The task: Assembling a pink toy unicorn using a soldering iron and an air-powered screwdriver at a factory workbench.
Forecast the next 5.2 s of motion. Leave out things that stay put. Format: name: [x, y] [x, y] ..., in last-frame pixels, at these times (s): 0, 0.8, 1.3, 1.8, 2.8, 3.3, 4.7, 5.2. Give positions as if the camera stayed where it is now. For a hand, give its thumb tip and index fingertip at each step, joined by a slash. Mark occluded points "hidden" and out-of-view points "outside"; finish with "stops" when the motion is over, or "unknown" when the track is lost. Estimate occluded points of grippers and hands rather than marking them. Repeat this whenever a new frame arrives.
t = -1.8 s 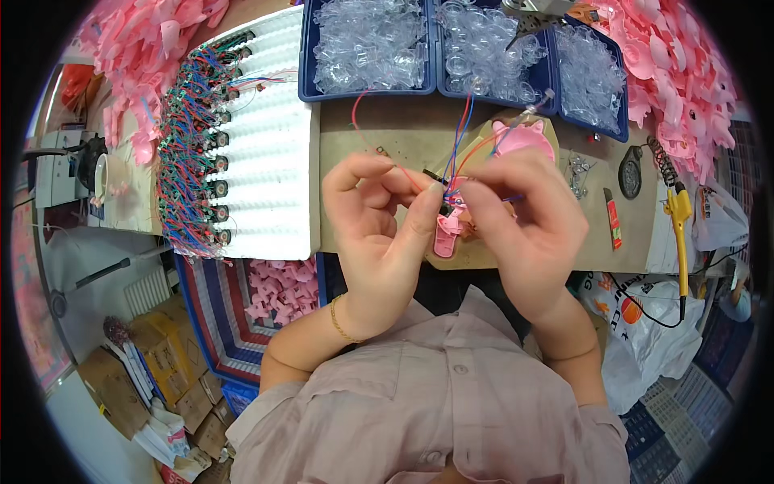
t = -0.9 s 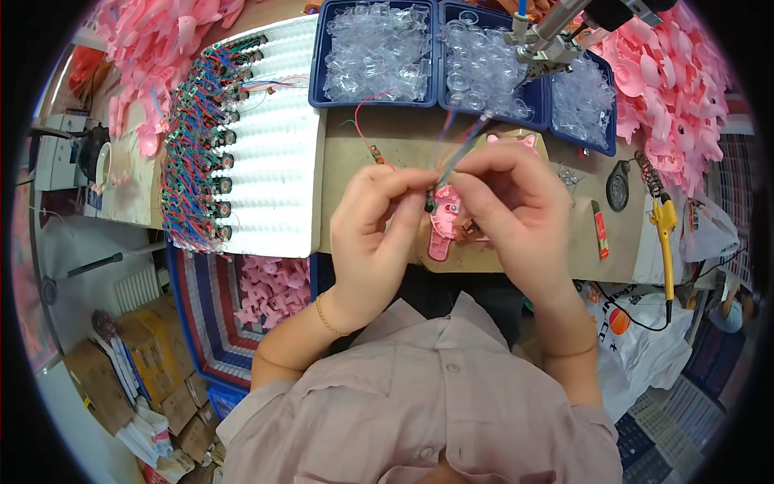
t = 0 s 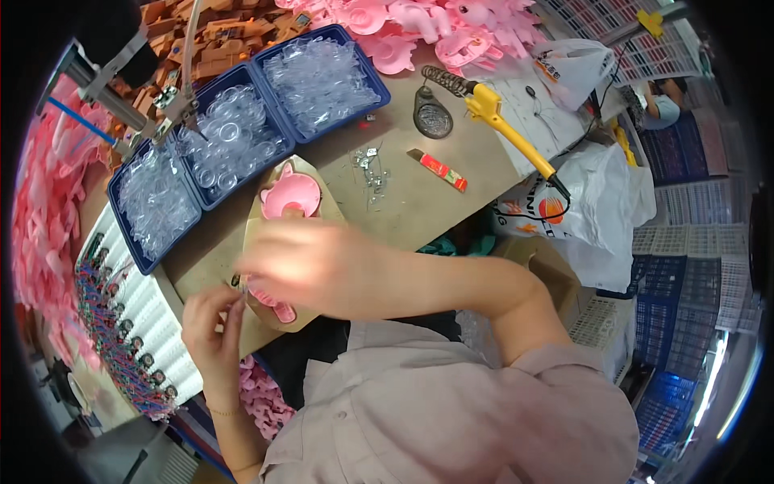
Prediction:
yellow soldering iron: [490, 106] [526, 136] [404, 156] [381, 160] [390, 314] [404, 313] [382, 299] [383, 304]
wire harness with speaker and circuit board: [239, 283] [267, 273] [271, 271] [281, 278] [293, 298] [295, 296] [292, 286] [294, 288]
left hand: [239, 303]/[232, 301] [293, 314]/[295, 303] [303, 312]/[302, 296] [299, 304]/[294, 294] [300, 292]/[294, 288] [297, 291]/[291, 288] [294, 288]/[288, 290] [291, 285]/[285, 287]
right hand: [267, 288]/[245, 274] [548, 138]/[554, 114] [403, 191]/[401, 157] [387, 200]/[388, 160] [421, 348]/[405, 306] [436, 332]/[402, 297] [420, 339]/[425, 292] [427, 341]/[406, 299]

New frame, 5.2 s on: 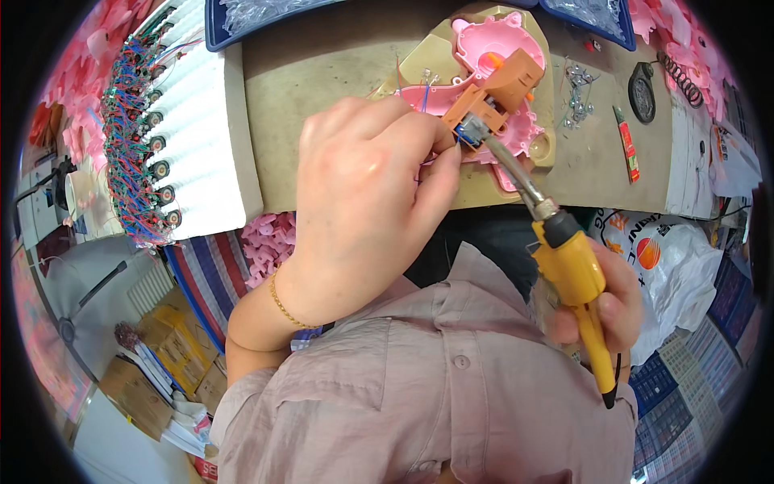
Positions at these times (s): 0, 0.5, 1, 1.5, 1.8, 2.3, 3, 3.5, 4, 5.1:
yellow soldering iron: [568, 264] [614, 238] [634, 234] [671, 188] [603, 149] [630, 158] [573, 271] [556, 274] [603, 253] [660, 201]
wire harness with speaker and circuit board: [423, 157] [400, 168] [390, 172] [412, 128] [419, 141] [409, 146] [414, 169] [409, 175] [407, 171] [407, 181]
orange-brown motor gearbox: [493, 99] [493, 99] [493, 99] [493, 99] [493, 99] [493, 99] [493, 99] [493, 99] [493, 99] [463, 113]
left hand: [440, 153]/[431, 151] [313, 147]/[314, 153] [322, 157]/[326, 151] [479, 244]/[494, 201] [492, 249]/[492, 238] [462, 205]/[469, 195] [450, 161]/[444, 154] [443, 162]/[439, 152] [446, 164]/[441, 154] [439, 94]/[442, 75]
right hand: [553, 325]/[595, 275] [600, 310]/[654, 262] [617, 293]/[668, 254] [630, 250]/[654, 193] [513, 232]/[558, 216] [572, 219]/[582, 193] [568, 328]/[623, 274] [568, 317]/[570, 260] [580, 327]/[647, 271] [667, 242]/[682, 208]

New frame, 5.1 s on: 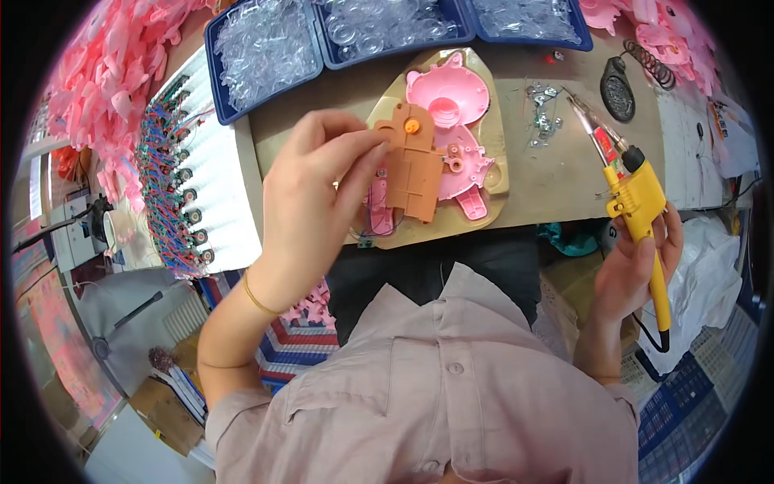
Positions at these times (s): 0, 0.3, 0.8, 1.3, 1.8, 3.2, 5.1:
yellow soldering iron: [637, 200] [600, 210] [554, 253] [535, 254] [537, 252] [555, 244] [674, 115]
wire harness with speaker and circuit board: [369, 224] hidden hidden hidden hidden hidden [372, 174]
left hand: [383, 152]/[385, 135] [425, 174]/[420, 166] [429, 173]/[420, 174] [431, 171]/[418, 173] [432, 173]/[416, 170] [434, 161]/[422, 163] [365, 203]/[361, 175]
right hand: [648, 240]/[666, 200] [616, 266]/[638, 203] [553, 314]/[596, 247] [547, 308]/[582, 256] [545, 323]/[582, 269] [548, 311]/[594, 259] [411, 162]/[393, 135]

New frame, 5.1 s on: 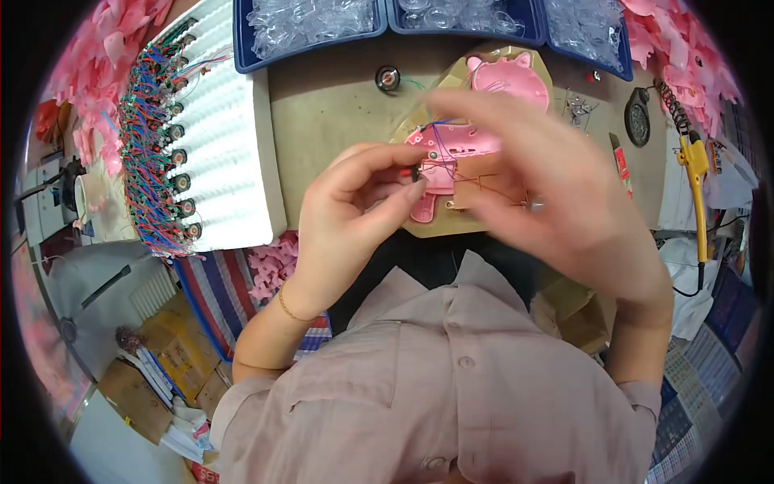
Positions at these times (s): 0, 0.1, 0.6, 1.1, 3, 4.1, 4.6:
wire harness with speaker and circuit board: [433, 157] [420, 166] [418, 170] [414, 161] [429, 134] [476, 120] [469, 130]
left hand: [420, 187]/[420, 155] [416, 187]/[415, 154] [395, 199]/[396, 175] [399, 205]/[410, 167] [435, 70]/[448, 79] [465, 128]/[460, 114] [461, 116]/[453, 104]
right hand: [498, 156]/[489, 125] [443, 182]/[431, 158] [459, 183]/[457, 175] [424, 150]/[429, 124] [519, 198]/[519, 181] [483, 153]/[481, 143] [488, 170]/[486, 152]

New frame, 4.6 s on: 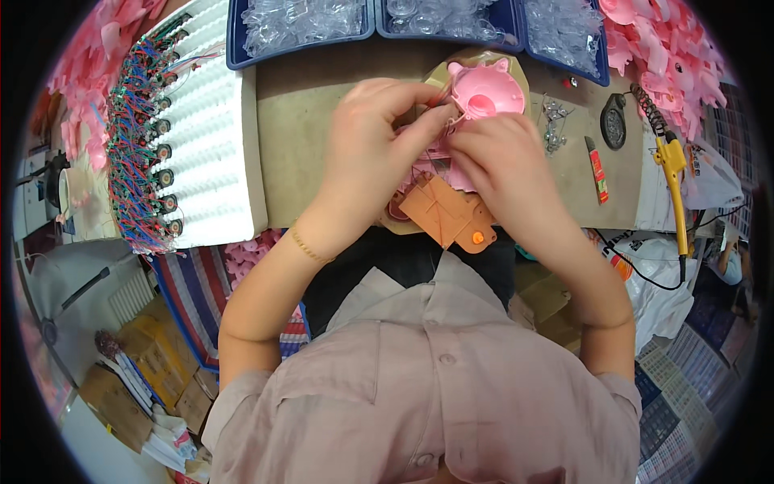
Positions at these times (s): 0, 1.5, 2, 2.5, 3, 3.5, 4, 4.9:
wire harness with speaker and circuit board: [445, 127] [411, 94] [406, 101] [448, 135] [431, 107] [449, 125] [445, 124] [456, 153]
orange-brown motor gearbox: [447, 214] [469, 156] [459, 156] stops
left hand: [437, 114]/[430, 102] [425, 176]/[447, 136] [398, 143]/[387, 130] [424, 149]/[438, 128] [421, 123]/[420, 115] [430, 130]/[429, 127] [424, 127]/[424, 122] [420, 201]/[440, 170]
right hand: [464, 166]/[462, 149] [504, 178]/[502, 124] [485, 96]/[481, 94] [505, 102]/[493, 82] [459, 89]/[468, 69] [487, 111]/[486, 97] [485, 108]/[486, 91] [524, 198]/[517, 153]

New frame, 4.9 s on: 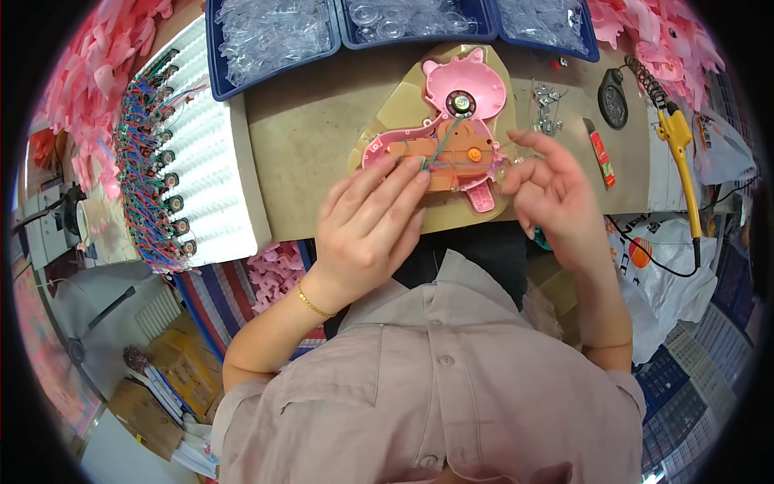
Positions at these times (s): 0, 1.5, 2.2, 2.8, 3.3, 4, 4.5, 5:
pink unicorn shell half with painted eye: hidden hidden hidden hidden hidden [136, 21] [113, 32] [293, 119]
small clear plastic piece: hidden hidden hidden hidden hidden [550, 128] [504, 172] hidden
small metal pin: hidden [510, 151] [493, 155] hidden hidden hidden hidden hidden
left hand: [410, 205]/[423, 173] [438, 208]/[459, 182] [448, 209]/[456, 187] [445, 216]/[460, 189] [193, 14]/outside [104, 36]/[125, 13] unknown
right hand: [514, 192]/[504, 146] [512, 162]/[513, 151] [504, 166]/[500, 152] [513, 111]/[509, 98] outside [543, 133]/[536, 110] [498, 188]/[514, 162] [533, 147]/[460, 57]

